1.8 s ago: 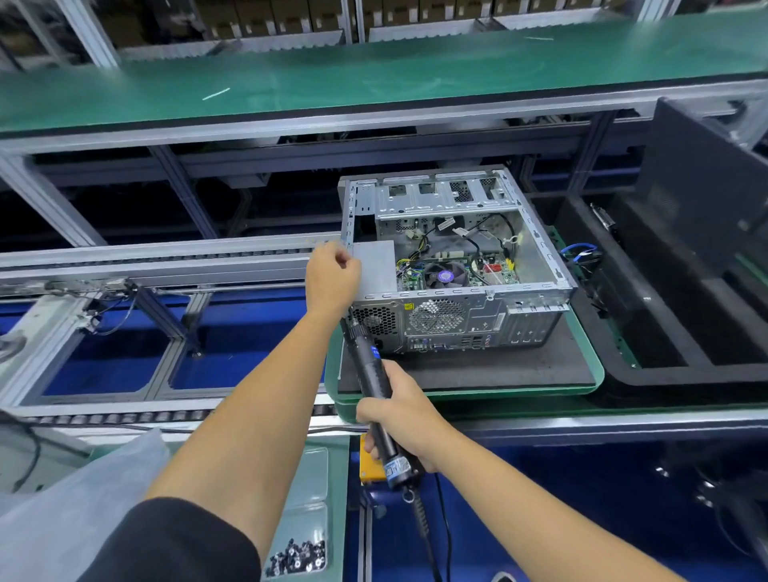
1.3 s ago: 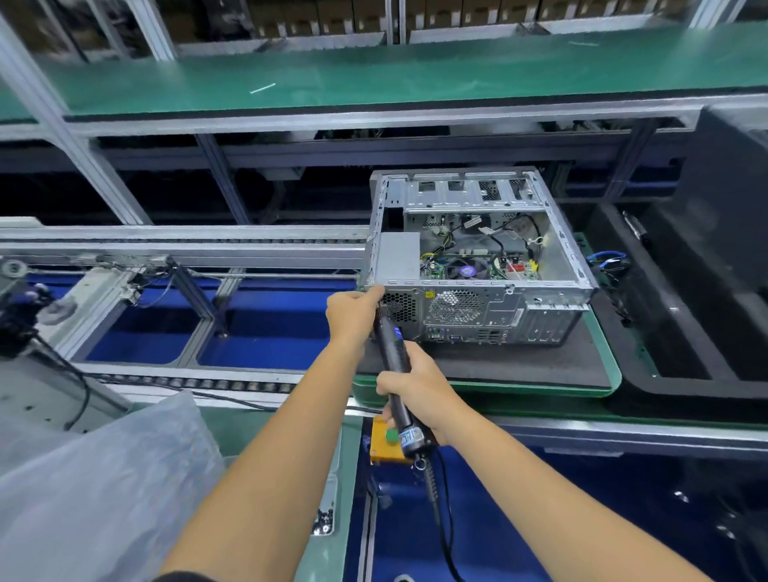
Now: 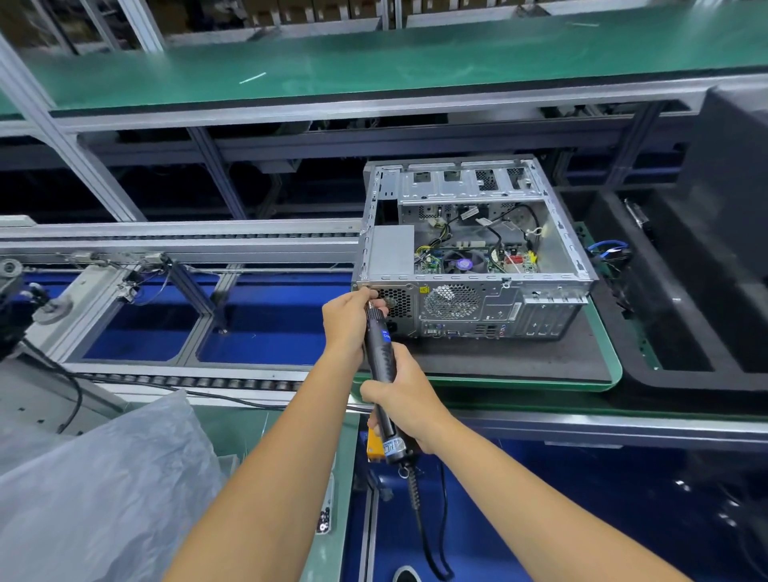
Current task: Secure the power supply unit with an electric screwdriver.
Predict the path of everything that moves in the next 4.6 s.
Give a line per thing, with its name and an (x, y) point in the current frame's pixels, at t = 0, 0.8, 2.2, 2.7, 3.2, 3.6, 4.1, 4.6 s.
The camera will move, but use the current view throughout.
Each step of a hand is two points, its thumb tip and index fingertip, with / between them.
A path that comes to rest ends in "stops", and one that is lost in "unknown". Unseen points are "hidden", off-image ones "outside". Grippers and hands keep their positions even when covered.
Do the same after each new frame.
black electric screwdriver: (384, 374) (383, 374) (372, 378) (374, 378) (372, 377) (371, 375) (382, 374) (459, 295)
left hand: (370, 295)/(380, 297) (373, 298)/(382, 296) (388, 237)/(390, 226) (394, 236)/(390, 218) (394, 230)/(390, 231) (391, 227)/(392, 234) (391, 228)/(392, 237) (412, 213)/(412, 229)
right hand: (360, 389)/(366, 358) (360, 385)/(367, 354) (344, 381)/(358, 359) (349, 378)/(362, 357) (347, 377)/(362, 354) (348, 377)/(361, 352) (355, 381)/(370, 353) (426, 284)/(442, 267)

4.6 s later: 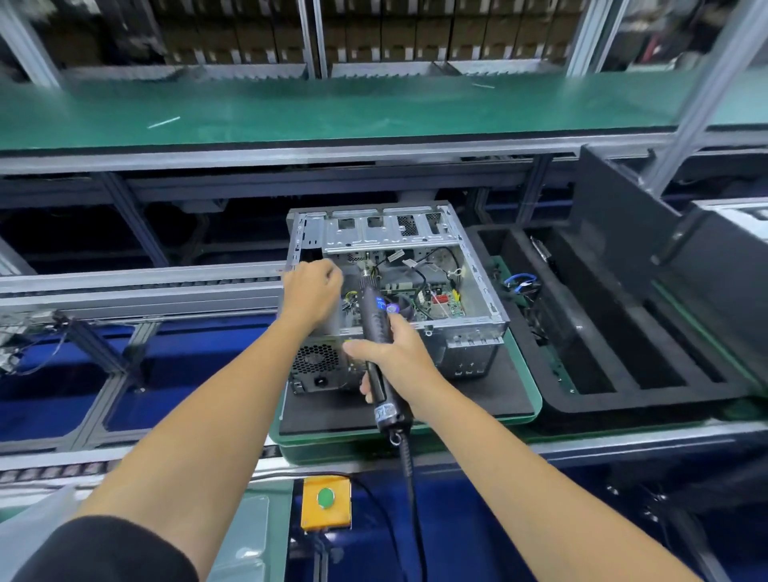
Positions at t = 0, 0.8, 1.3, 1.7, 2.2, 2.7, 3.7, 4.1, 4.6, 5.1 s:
black electric screwdriver: (379, 354) (603, 301) (603, 338) (597, 340) (593, 337) (601, 333) (609, 319) (610, 318) (601, 332) (597, 331)
left hand: (332, 267)/(334, 282) (558, 274)/(565, 284) (545, 346)/(545, 348) (545, 345)/(544, 350) (546, 345)/(546, 350) (551, 341)/(548, 343) (557, 266)/(564, 266) (560, 270)/(563, 268) (546, 351)/(545, 348) (546, 367)/(545, 361)
right hand: (344, 346)/(361, 325) (591, 310)/(584, 289) (593, 341)/(585, 324) (586, 342)/(580, 323) (583, 339)/(577, 322) (590, 336)/(583, 321) (596, 325)/(585, 300) (598, 324)/(588, 303) (592, 337)/(584, 324) (587, 334)/(580, 320)

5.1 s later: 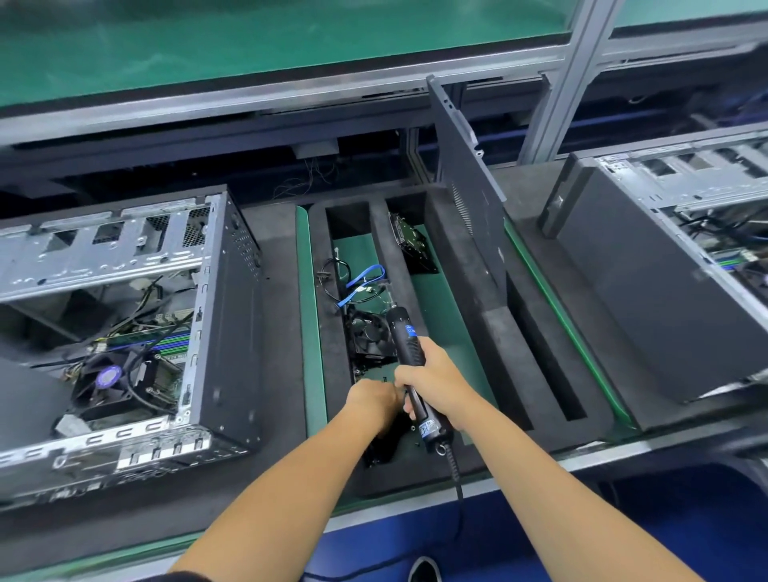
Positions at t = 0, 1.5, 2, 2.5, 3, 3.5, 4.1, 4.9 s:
black electric screwdriver: (415, 372) (406, 383) (416, 387) (424, 380) (423, 379) (420, 376) (409, 388) (419, 387)
left hand: (379, 405)/(386, 391) (368, 315)/(374, 311) (371, 311)/(377, 314) (377, 383)/(380, 376) (400, 396)/(399, 400) (382, 353)/(394, 353) (362, 314)/(361, 309) (365, 308)/(371, 306)
right hand: (397, 381)/(398, 355) (389, 395)/(386, 365) (397, 401)/(392, 369) (407, 392)/(409, 372) (406, 390)/(408, 371) (401, 384)/(400, 360) (393, 405)/(387, 364) (406, 406)/(396, 371)

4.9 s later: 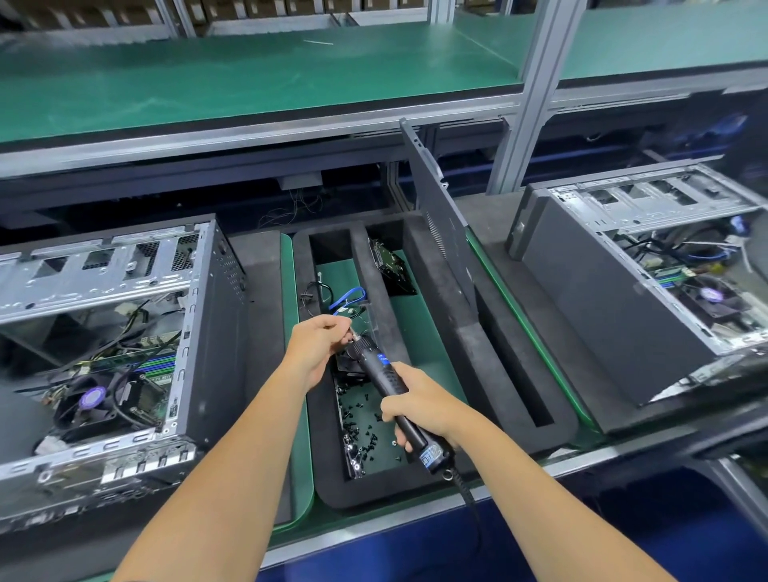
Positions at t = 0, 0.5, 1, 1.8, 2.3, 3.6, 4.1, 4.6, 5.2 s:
black electric screwdriver: (396, 397) (399, 396) (399, 395) (380, 383) (143, 469) outside outside outside outside
small silver screw: (349, 332) (347, 337) (352, 331) (353, 299) (145, 294) outside outside outside outside
left hand: (345, 326)/(351, 323) (343, 329)/(352, 333) (350, 325)/(357, 329) (350, 286)/(362, 295) (116, 275)/(157, 301) outside outside outside outside
right hand: (384, 415)/(375, 383) (395, 418)/(382, 390) (391, 416)/(380, 386) (359, 396)/(357, 358) (66, 494)/(123, 408) outside outside outside outside

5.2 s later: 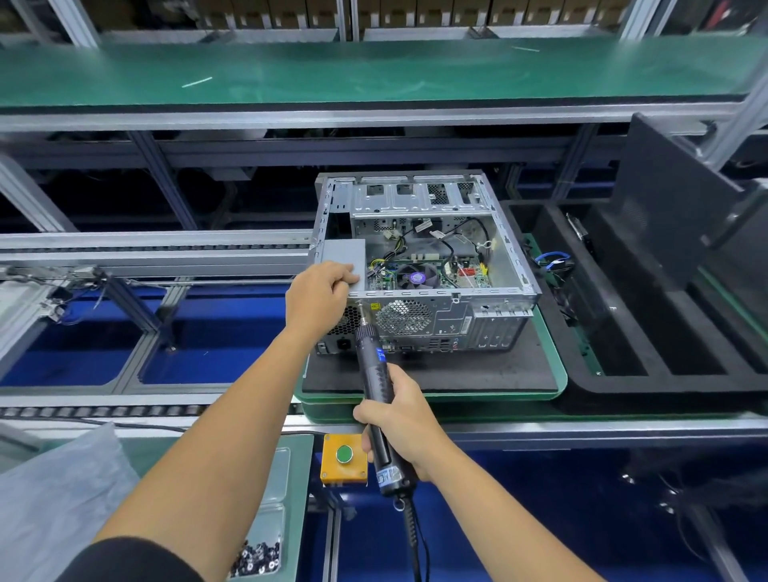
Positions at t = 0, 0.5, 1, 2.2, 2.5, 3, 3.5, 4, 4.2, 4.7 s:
black electric screwdriver: (380, 400) (372, 400) (368, 400) (587, 308) (664, 308) (641, 322) (632, 321) (632, 322) (632, 323) (637, 326)
left hand: (340, 276)/(357, 276) (339, 278)/(356, 279) (341, 276)/(356, 278) (549, 219)/(561, 223) (596, 244)/(610, 247) (568, 317)/(568, 319) (571, 326)/(565, 327) (574, 327)/(572, 333) (578, 324)/(575, 328) (581, 306)/(596, 312)
right hand: (356, 412)/(358, 379) (343, 408)/(352, 381) (344, 403)/(353, 381) (576, 309)/(567, 276) (645, 313)/(642, 289) (627, 324)/(622, 306) (621, 326)/(616, 310) stops

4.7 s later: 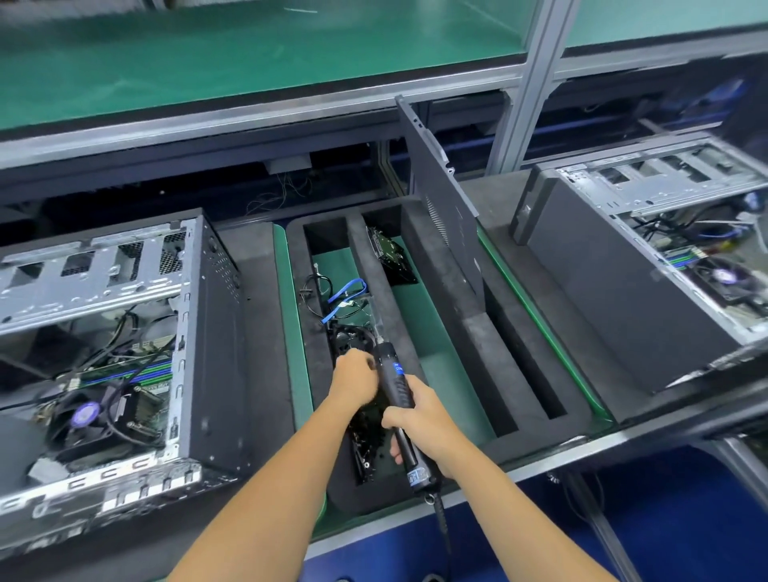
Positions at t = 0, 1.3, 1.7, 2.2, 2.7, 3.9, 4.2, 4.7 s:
black electric screwdriver: (401, 409) (385, 401) (383, 403) (375, 409) (335, 417) (90, 579) (301, 463) (408, 408)
small silver screw: hidden (348, 306) (347, 301) (337, 300) (271, 289) (96, 362) (264, 310) hidden
left hand: (365, 369)/(376, 379) (349, 300)/(350, 303) (349, 290)/(353, 299) (335, 291)/(351, 298) (260, 277)/(301, 294) (87, 348)/(98, 359) (257, 296)/(271, 308) (355, 371)/(361, 376)
right hand: (383, 420)/(382, 392) (364, 416)/(367, 365) (361, 416)/(356, 370) (351, 424)/(347, 386) (309, 441)/(302, 395) outside/(39, 534) (271, 487)/(268, 439) (385, 420)/(383, 393)

